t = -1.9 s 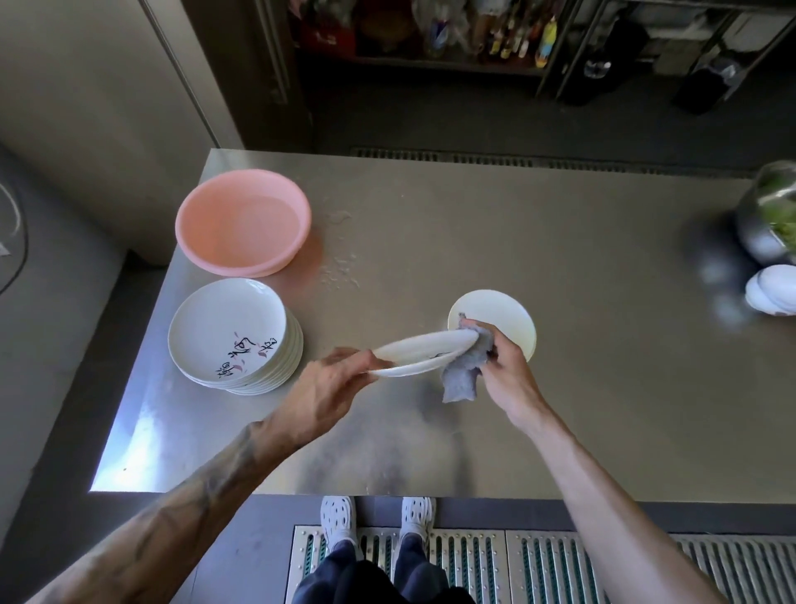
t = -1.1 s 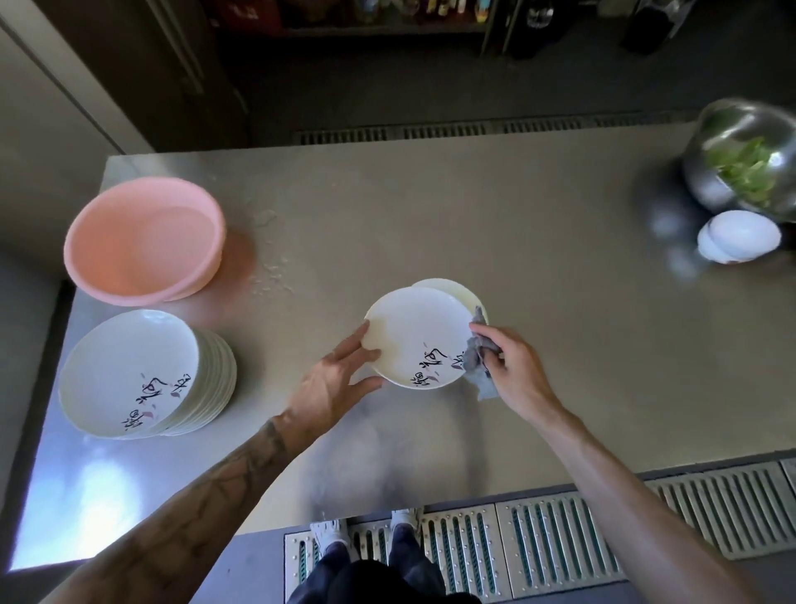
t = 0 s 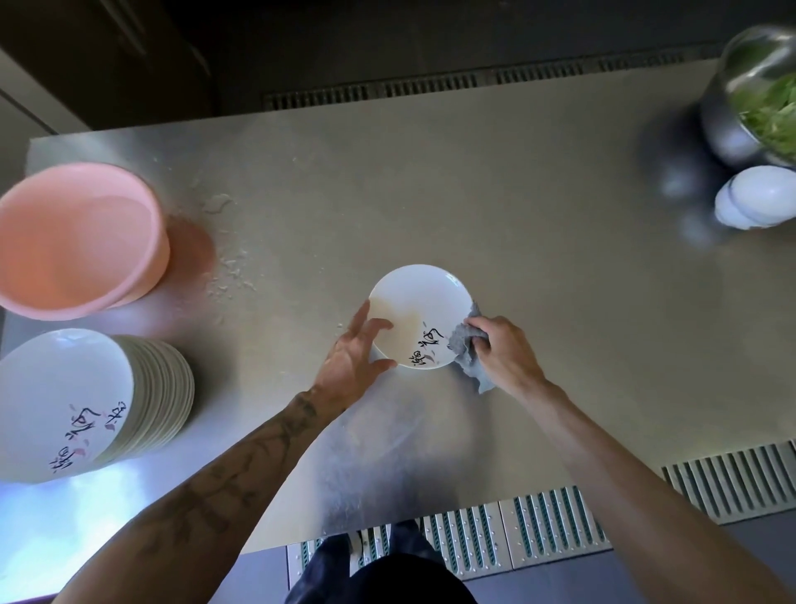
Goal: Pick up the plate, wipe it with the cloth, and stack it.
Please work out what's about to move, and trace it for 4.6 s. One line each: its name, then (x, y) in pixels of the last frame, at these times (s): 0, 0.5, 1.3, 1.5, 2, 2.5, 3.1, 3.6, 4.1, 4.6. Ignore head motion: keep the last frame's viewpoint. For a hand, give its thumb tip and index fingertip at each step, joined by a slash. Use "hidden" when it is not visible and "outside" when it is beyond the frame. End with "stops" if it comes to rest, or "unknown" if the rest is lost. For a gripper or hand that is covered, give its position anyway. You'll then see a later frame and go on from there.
grey cloth: (470, 349) (426, 332) (324, 414) (318, 422) (310, 421) (310, 408) (318, 432) (286, 430) (290, 417) (313, 429)
white plate with calligraphy: (56, 405) (56, 405) (56, 405) (61, 406) (53, 417) (114, 425) (312, 448) (315, 439) stops
left hand: (395, 362)/(387, 328) (278, 359)/(272, 338) (50, 416)/outside (48, 420)/outside outside (30, 464)/(49, 423) (255, 469)/(270, 430) (292, 480)/(263, 415) stops
right hand: (481, 338)/(466, 322) (446, 337)/(421, 314) (341, 415)/(314, 395) (336, 422)/(308, 401) (328, 418)/(301, 398) (330, 407)/(302, 387) (326, 450)/(329, 427) (290, 449)/(280, 408) (293, 430)/(287, 398) (327, 427)/(323, 397)

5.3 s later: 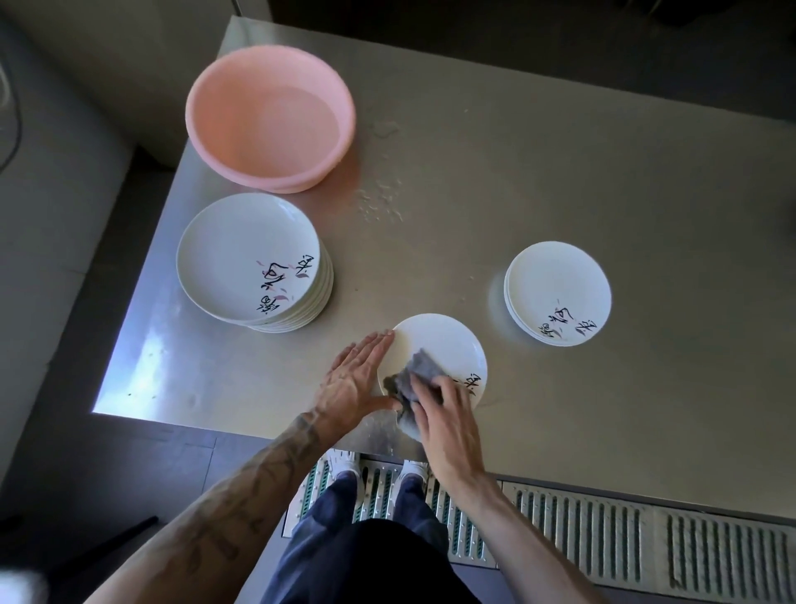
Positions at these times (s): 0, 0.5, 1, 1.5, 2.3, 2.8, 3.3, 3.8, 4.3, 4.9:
grey cloth: (413, 386) (416, 387) (407, 347) (400, 376) (435, 395) (488, 394) (440, 322) (393, 335) (423, 330) (441, 382)
white plate with calligraphy: (433, 369) (431, 370) (432, 369) (432, 368) (431, 368) (437, 368) (438, 340) (420, 365) (419, 375) (422, 376)
left hand: (402, 403)/(386, 329) (402, 404)/(386, 330) (404, 404)/(387, 329) (403, 406)/(386, 330) (406, 408)/(386, 331) (403, 403)/(411, 351) (428, 359)/(421, 349) (406, 399)/(389, 343) (400, 413)/(379, 327) (400, 414)/(378, 327)
right hand: (413, 407)/(417, 376) (417, 412)/(422, 378) (405, 367)/(408, 330) (405, 417)/(399, 379) (425, 429)/(430, 396) (502, 411)/(499, 381) (458, 340)/(454, 312) (402, 349)/(392, 324) (434, 334)/(433, 317) (446, 400)/(457, 369)

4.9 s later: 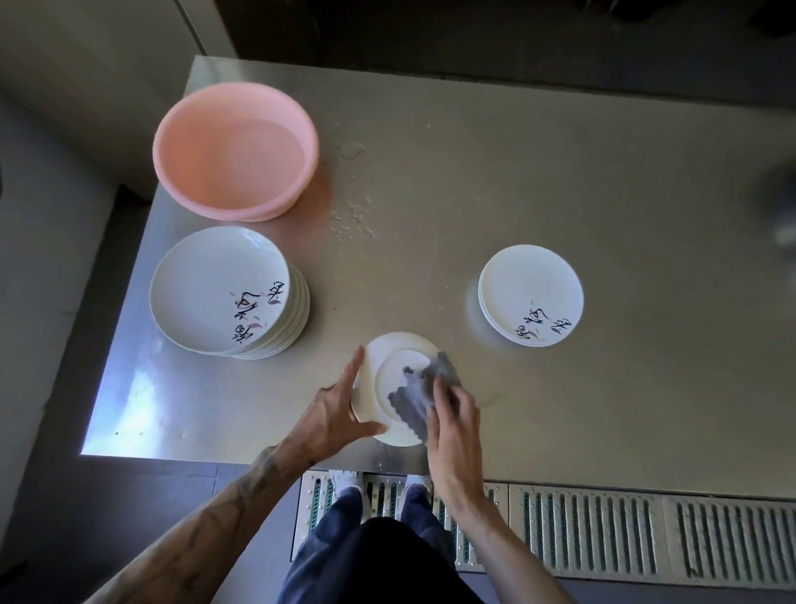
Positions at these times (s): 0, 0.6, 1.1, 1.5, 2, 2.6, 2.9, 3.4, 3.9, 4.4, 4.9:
grey cloth: (423, 392) (424, 409) (364, 349) (366, 367) (438, 401) (401, 353) (430, 363) (454, 371) (464, 350) (484, 362) (574, 284)
white plate with calligraphy: (403, 389) (407, 382) (403, 384) (403, 382) (411, 388) (405, 389) (401, 388) (417, 387) (424, 386) (433, 379) (523, 307)
left hand: (383, 429)/(355, 344) (385, 432)/(357, 345) (382, 426)/(365, 363) (381, 429)/(365, 367) (386, 438)/(361, 351) (378, 439)/(361, 351) (373, 438)/(359, 349) (396, 411)/(387, 348) (390, 373)/(407, 327) (381, 368)/(403, 341) (486, 344)/(488, 265)
right hand: (429, 410)/(438, 378) (423, 428)/(437, 401) (376, 372)/(362, 347) (373, 402)/(357, 370) (441, 431)/(440, 401) (409, 373)/(403, 345) (437, 376)/(435, 351) (467, 380)/(460, 359) (477, 356)/(465, 338) (497, 368)/(490, 349) (595, 296)/(580, 274)

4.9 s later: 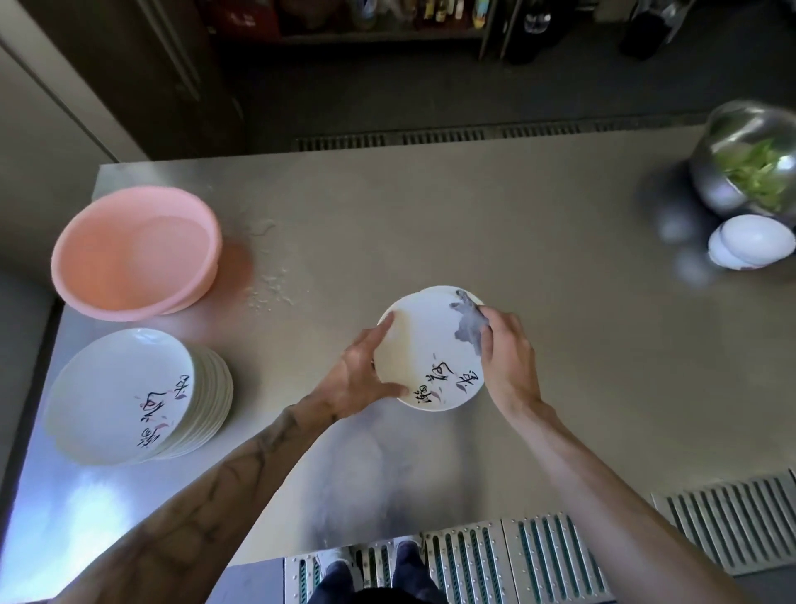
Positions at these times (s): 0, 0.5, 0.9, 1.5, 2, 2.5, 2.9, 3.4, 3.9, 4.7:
grey cloth: (469, 321) (477, 311) (487, 307) (425, 310) (325, 362) (331, 374) (348, 378) (377, 402) (342, 426) (334, 413)
white plate with calligraphy: (429, 351) (444, 334) stops
white plate with calligraphy: (121, 396) (121, 396) (121, 396) (121, 396) (121, 396) (125, 404) (131, 408) (326, 450) (341, 452) (336, 449)
left hand: (402, 393)/(392, 317) (416, 377)/(404, 290) (419, 377)/(404, 296) (268, 357)/(259, 325) (125, 412)/(77, 380) (58, 423)/(68, 396) (49, 427)/(70, 395) (267, 449)/(293, 425) (322, 496)/(300, 425) (322, 495)/(292, 420)
right hand: (489, 329)/(473, 311) (491, 318)/(483, 305) (507, 322)/(494, 303) (445, 328)/(429, 302) (351, 376)/(330, 356) (354, 386)/(328, 359) (367, 387)/(345, 358) (390, 413)/(387, 401) (349, 450)/(347, 436) (334, 440)/(334, 417)

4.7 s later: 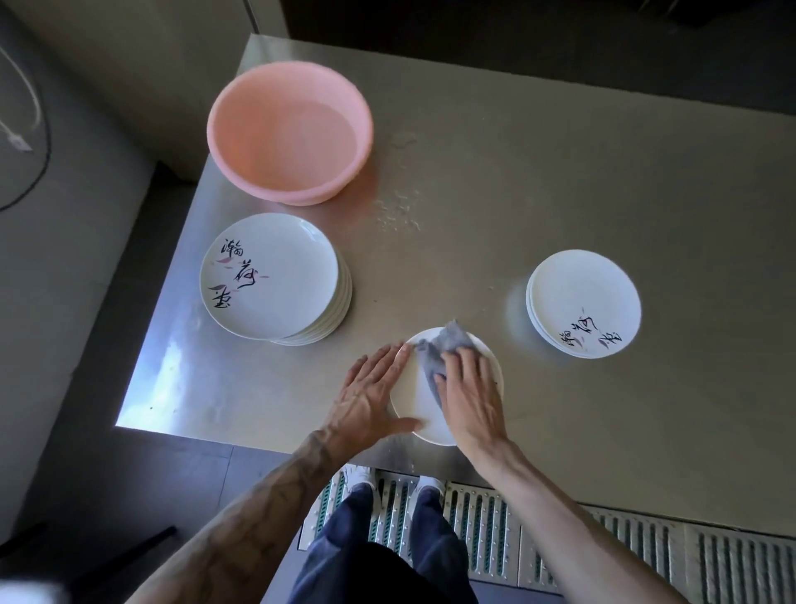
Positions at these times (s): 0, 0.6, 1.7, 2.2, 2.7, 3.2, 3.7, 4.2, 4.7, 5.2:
grey cloth: (443, 351) (444, 341) (422, 398) (416, 350) (422, 401) (472, 361) (494, 395) (506, 348) (475, 322) (437, 322)
white plate with calligraphy: (446, 386) (443, 386) (448, 384) (447, 385) (448, 384) (448, 384) (450, 385) (454, 338) (461, 383) (460, 391)
left hand: (423, 424)/(403, 346) (425, 426)/(402, 344) (429, 430)/(400, 344) (432, 432)/(397, 345) (430, 432)/(398, 344) (428, 432)/(398, 342) (424, 430)/(414, 363) (424, 365)/(416, 370) (427, 386)/(427, 371) (429, 388)/(433, 369)
right hand: (437, 377)/(442, 355) (440, 365)/(445, 342) (425, 430)/(427, 414) (410, 388)/(410, 362) (416, 436)/(423, 412) (478, 399)/(477, 374) (500, 407)/(497, 395) (515, 362)/(515, 342) (491, 339)/(484, 318) (460, 354)/(445, 329)

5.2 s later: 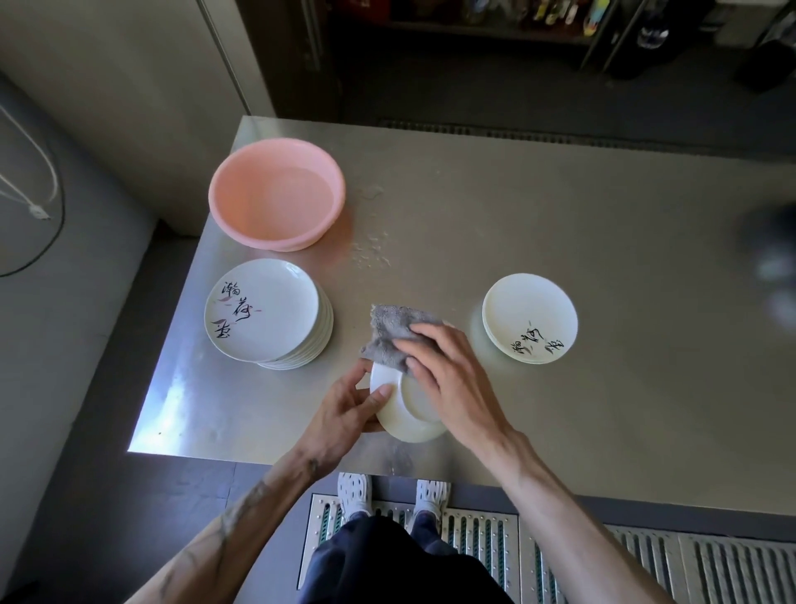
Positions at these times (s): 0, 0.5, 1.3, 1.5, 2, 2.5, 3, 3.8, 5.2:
grey cloth: (396, 334) (453, 367) (446, 357) (437, 357) (469, 337) (403, 324) (471, 333) (556, 373) (580, 340)
white plate with calligraphy: (414, 385) (412, 347) (421, 328) (424, 330) (423, 348) (421, 377) (424, 364) (504, 331) (533, 318)
left hand: (391, 385)/(395, 371) (383, 366)/(384, 357) (396, 355)/(396, 348) (400, 360)/(397, 353) (396, 369)/(393, 360) (394, 383)/(394, 369) (392, 380)/(395, 367) (454, 337)/(472, 351) (502, 350)/(503, 293)
right hand: (415, 357)/(402, 339) (463, 371)/(463, 354) (443, 387)/(451, 362) (434, 393)/(435, 366) (475, 354)/(473, 329) (422, 339)/(409, 317) (482, 331)/(470, 324) (567, 367)/(553, 354) (593, 339)/(577, 328)

